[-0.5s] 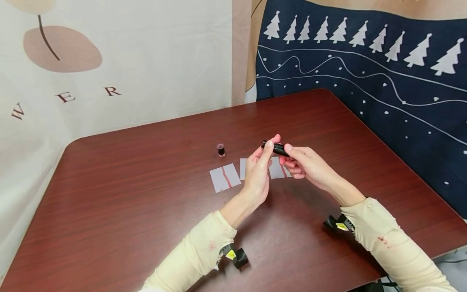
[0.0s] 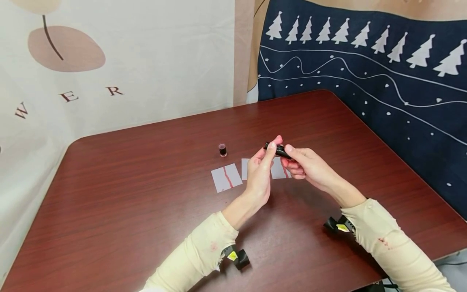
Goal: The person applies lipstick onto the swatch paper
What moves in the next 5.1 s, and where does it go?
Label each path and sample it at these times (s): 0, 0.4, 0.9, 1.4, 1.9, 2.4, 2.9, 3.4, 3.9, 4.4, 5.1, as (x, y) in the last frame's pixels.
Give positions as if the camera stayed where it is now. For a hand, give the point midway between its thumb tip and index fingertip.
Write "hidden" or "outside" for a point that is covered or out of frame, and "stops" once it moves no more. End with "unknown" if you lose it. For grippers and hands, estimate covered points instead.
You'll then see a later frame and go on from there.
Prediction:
black lipstick tube: (279, 151) (281, 153) (281, 153) (280, 156) (278, 157) (270, 152) (266, 158) (271, 161) (271, 164) (277, 160) (281, 159)
left hand: (272, 141) (272, 142) (271, 143) (271, 146) (270, 147) (263, 150) (203, 135) (197, 142) (205, 143) (212, 145) (218, 149)
right hand: (281, 158) (284, 160) (281, 161) (279, 164) (277, 164) (269, 158) (262, 164) (265, 166) (266, 167) (272, 163) (277, 163)

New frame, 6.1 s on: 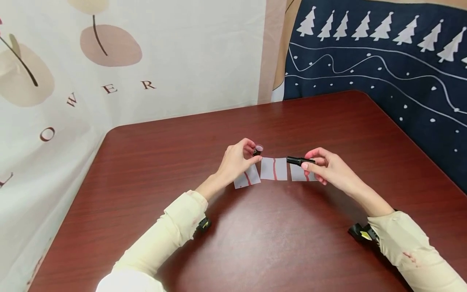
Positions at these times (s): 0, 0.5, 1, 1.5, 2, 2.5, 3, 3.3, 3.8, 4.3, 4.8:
black lipstick tube: (301, 161) (302, 160) (303, 158) (303, 163) (300, 167) (300, 167) (298, 169) (297, 169) stops
clear and black lipstick cap: (258, 151) (266, 157) (274, 163) (276, 165) (274, 166) (274, 168) (277, 170) stops
left hand: (252, 154) (260, 159) (268, 165) (270, 166) (268, 167) (270, 169) (272, 171) (273, 172) stops
right hand: (298, 163) (300, 161) (301, 160) (299, 165) (296, 168) (295, 168) (294, 170) (293, 170) (291, 171) stops

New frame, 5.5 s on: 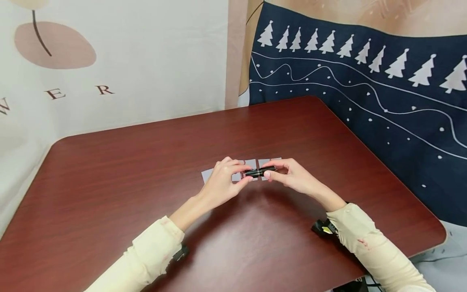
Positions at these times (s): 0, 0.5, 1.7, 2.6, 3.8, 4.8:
black lipstick tube: (263, 171) (261, 170) (261, 173) (261, 172) (243, 157) (229, 150)
clear and black lipstick cap: (251, 173) (249, 172) (249, 175) (248, 174) (233, 151) (228, 141)
left hand: (245, 176) (245, 174) (245, 177) (245, 175) (231, 154) (222, 146)
right hand: (255, 174) (255, 172) (253, 175) (253, 175) (264, 164) (274, 174)

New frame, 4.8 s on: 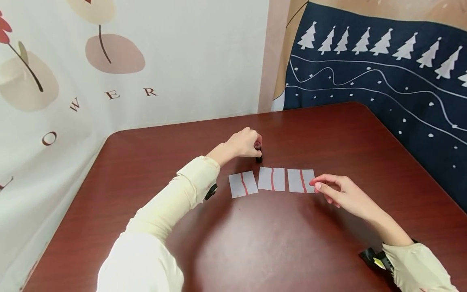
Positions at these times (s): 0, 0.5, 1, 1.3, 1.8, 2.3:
left hand: (252, 153) (255, 151) (251, 185) (257, 197) (262, 197) unknown

